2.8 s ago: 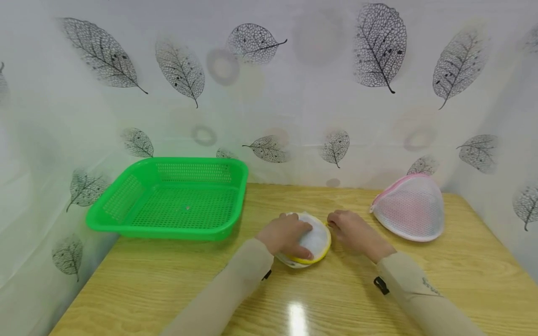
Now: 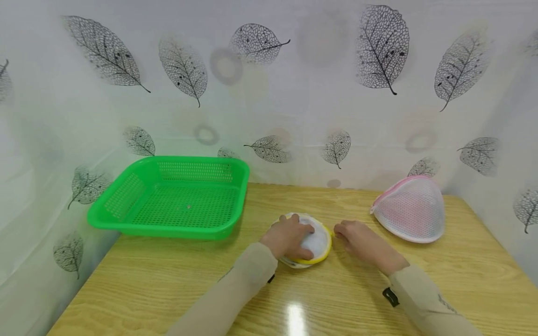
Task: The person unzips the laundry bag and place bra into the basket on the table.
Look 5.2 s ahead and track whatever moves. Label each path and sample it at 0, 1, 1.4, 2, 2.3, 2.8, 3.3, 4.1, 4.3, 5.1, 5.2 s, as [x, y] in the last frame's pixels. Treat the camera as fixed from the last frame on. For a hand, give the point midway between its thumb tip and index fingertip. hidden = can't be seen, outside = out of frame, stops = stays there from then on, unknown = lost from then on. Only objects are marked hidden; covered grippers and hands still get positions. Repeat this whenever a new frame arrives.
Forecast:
right hand: [339, 238] [338, 241] [339, 242] [340, 245] [340, 246] [340, 246] [341, 249] [339, 252] stops

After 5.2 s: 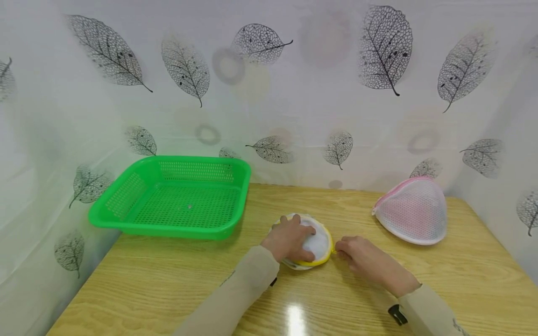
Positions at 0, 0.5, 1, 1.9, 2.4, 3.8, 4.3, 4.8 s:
right hand: [340, 257] [339, 257] [336, 258] [335, 260] [334, 262] [332, 226] [328, 221] [329, 223]

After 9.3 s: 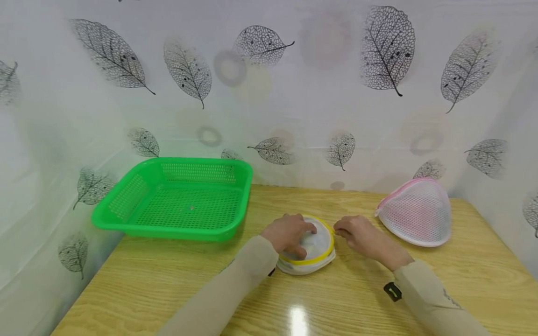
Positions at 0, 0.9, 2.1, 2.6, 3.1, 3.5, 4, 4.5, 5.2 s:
right hand: [336, 233] [337, 236] [338, 238] [337, 239] [337, 240] [337, 241] stops

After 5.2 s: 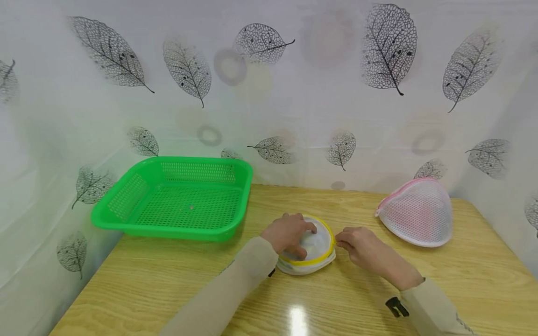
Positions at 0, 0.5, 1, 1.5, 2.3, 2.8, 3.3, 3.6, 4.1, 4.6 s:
round white mesh laundry bag with yellow zipper: [306, 244] [306, 243] [307, 244] [314, 251] stops
right hand: [337, 245] [337, 247] [336, 246] [338, 234] [337, 232] [338, 234] [341, 235] [342, 236] [343, 237] [345, 239]

